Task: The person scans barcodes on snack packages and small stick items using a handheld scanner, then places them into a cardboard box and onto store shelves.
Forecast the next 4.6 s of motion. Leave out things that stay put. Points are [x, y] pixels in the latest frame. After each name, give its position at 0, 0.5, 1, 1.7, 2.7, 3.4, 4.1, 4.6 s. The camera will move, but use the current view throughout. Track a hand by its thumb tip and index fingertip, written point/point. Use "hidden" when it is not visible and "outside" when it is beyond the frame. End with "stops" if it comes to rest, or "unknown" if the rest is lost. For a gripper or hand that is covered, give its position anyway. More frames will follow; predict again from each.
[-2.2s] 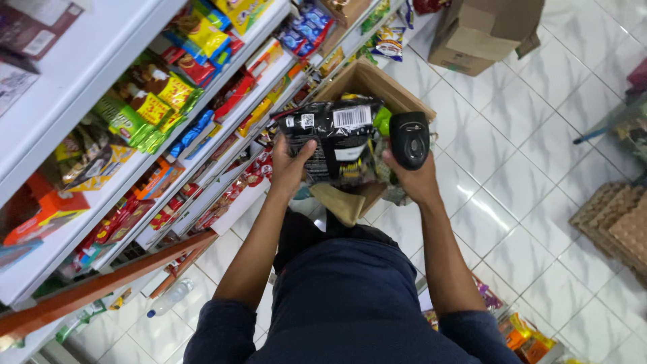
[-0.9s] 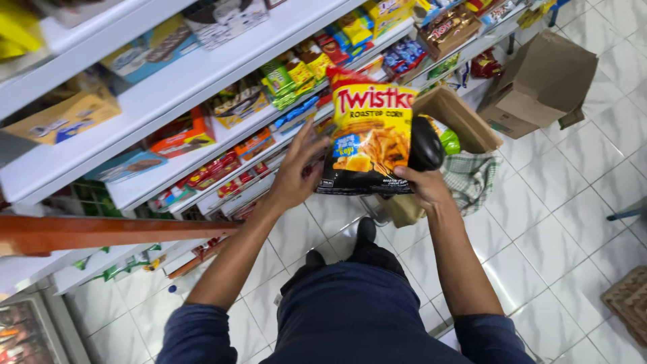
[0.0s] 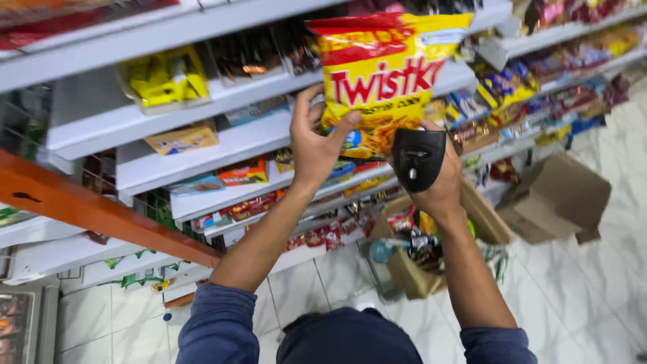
black handheld barcode scanner: [418, 159] outside outside outside [460, 117] [478, 259] [512, 257] [527, 249]
yellow and black Twistko snack bag: [379, 86] outside outside outside hidden hidden hidden hidden
green and white checkered cloth: [495, 261] [495, 261] [495, 261] [495, 261] [495, 261] [495, 261] [520, 235] [523, 225]
left hand: [358, 115]/[330, 86] outside outside outside [421, 143]/[424, 136] [446, 249]/[447, 246] [471, 237]/[464, 240] [463, 234]/[456, 236]
right hand: [394, 160]/[411, 134] outside outside outside [434, 135]/[441, 124] [463, 264]/[470, 262] [504, 269]/[517, 260] [520, 255]/[530, 252]

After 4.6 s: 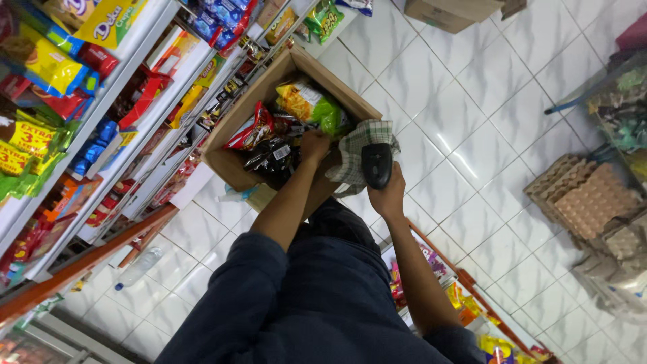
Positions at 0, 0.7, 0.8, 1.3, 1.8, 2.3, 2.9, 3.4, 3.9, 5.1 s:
black handheld barcode scanner: [377, 165] [339, 131] [330, 143] [332, 126] [320, 163] [324, 189] [327, 206] [351, 196] [353, 191] [249, 195]
green TicTic snack bag: [311, 107] [295, 131] [289, 132] [283, 141] [259, 151] [240, 156] [285, 169] [298, 170] [298, 176] [178, 175]
green and white checkered cloth: [356, 154] [318, 148] [306, 158] [306, 149] [278, 190] [255, 203] [292, 206] [355, 189] hidden outside
left hand: [330, 132]/[326, 134] [298, 188]/[293, 183] [298, 187]/[293, 183] [270, 200]/[272, 197] [208, 227]/[200, 165] [201, 189]/[209, 164] [255, 194]/[268, 176] [284, 197]/[264, 169] [277, 210]/[255, 175] [133, 239]/[106, 223]
right hand: [369, 177]/[380, 169] [331, 150]/[331, 131] [322, 164]/[321, 143] [312, 153]/[319, 124] [290, 195]/[303, 153] [286, 211]/[304, 172] [311, 219]/[315, 208] [336, 211]/[349, 198] [325, 196]/[333, 188] [234, 209]/[238, 198]

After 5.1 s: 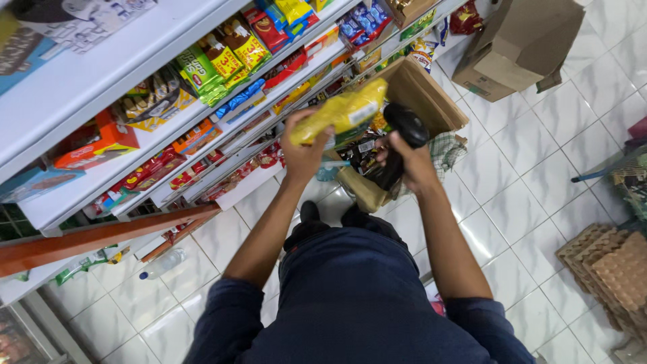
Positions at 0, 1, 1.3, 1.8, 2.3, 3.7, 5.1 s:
black handheld barcode scanner: [405, 126] [439, 87] outside hidden hidden outside [441, 139]
green TicTic snack bag: [340, 114] [349, 42] outside hidden hidden hidden hidden
left hand: [334, 129]/[319, 113] [297, 105]/[292, 61] outside unknown
right hand: [393, 135]/[387, 135] [390, 118]/[409, 73] [357, 7]/outside unknown

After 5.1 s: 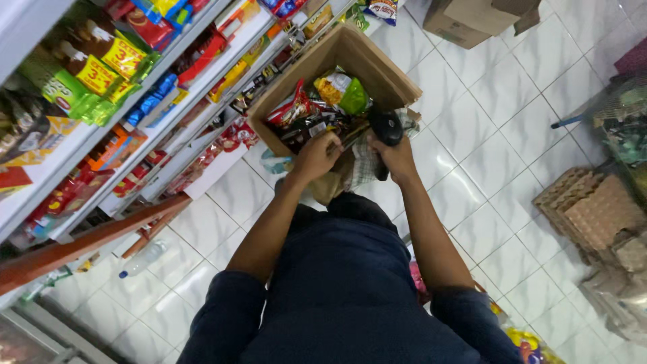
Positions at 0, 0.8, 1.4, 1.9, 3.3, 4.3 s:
black handheld barcode scanner: [385, 125] [406, 121] [421, 112] [422, 90] [334, 139] [355, 141]
green TicTic snack bag: [342, 91] [342, 91] [342, 91] [343, 99] [284, 131] [307, 133]
green and white checkered cloth: [370, 157] [381, 134] [393, 127] [390, 102] [313, 149] [334, 189]
left hand: [343, 148]/[340, 142] [355, 115]/[358, 114] [360, 102]/[358, 108] [345, 129]/[351, 124] [250, 148]/[249, 120] [260, 146]/[269, 127]
right hand: [368, 138]/[370, 135] [399, 133]/[411, 129] [406, 123]/[412, 117] [404, 110]/[409, 106] [307, 167]/[323, 134] [328, 160]/[335, 135]

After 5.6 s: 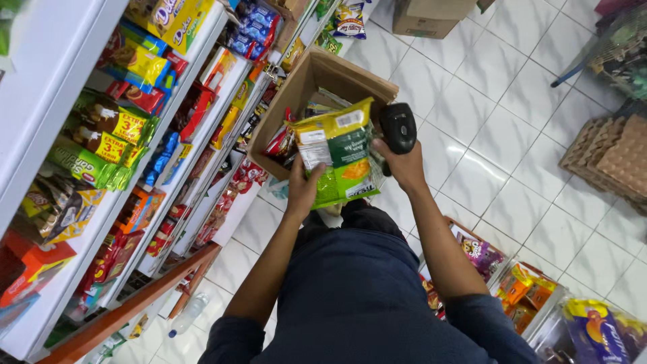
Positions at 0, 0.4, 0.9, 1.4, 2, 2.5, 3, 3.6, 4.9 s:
black handheld barcode scanner: [397, 127] [366, 115] [311, 128] [281, 158] [306, 76] outside hidden hidden [364, 119]
green TicTic snack bag: [337, 154] [312, 154] [252, 162] [229, 164] [246, 86] outside hidden hidden hidden
left hand: [323, 167]/[316, 151] [283, 156]/[243, 132] [230, 145]/[230, 150] [209, 150]/[211, 155] [233, 198]/[215, 185] outside unknown
right hand: [376, 145]/[382, 137] [334, 138]/[345, 121] [295, 149]/[302, 128] [272, 183]/[275, 168] [277, 120]/[283, 76] [103, 35]/outside unknown

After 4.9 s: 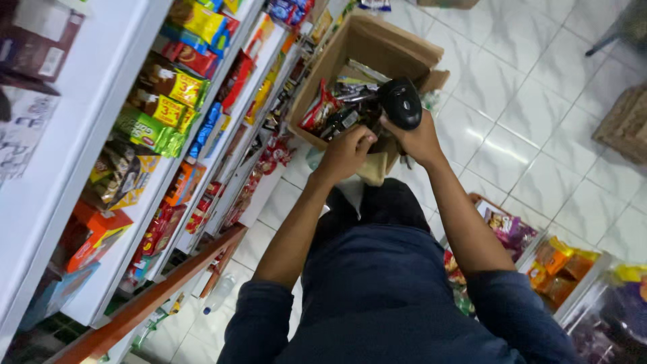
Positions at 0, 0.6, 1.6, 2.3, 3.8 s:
black handheld barcode scanner: [400, 103] [430, 102] [419, 75] [436, 50] [410, 69]
green and white checkered cloth: [429, 101] [414, 109] [405, 97] [411, 68] [450, 107]
black snack bag with barcode: [346, 120] [346, 120] [360, 116] [365, 62] [402, 111]
left hand: [370, 141]/[370, 140] [407, 113]/[391, 101] [348, 109]/[340, 102] [366, 71]/[360, 65] [382, 86]/[396, 71]
right hand: [383, 123]/[389, 116] [423, 116]/[431, 110] [411, 98]/[412, 96] [416, 72]/[420, 67] [416, 90]/[410, 79]

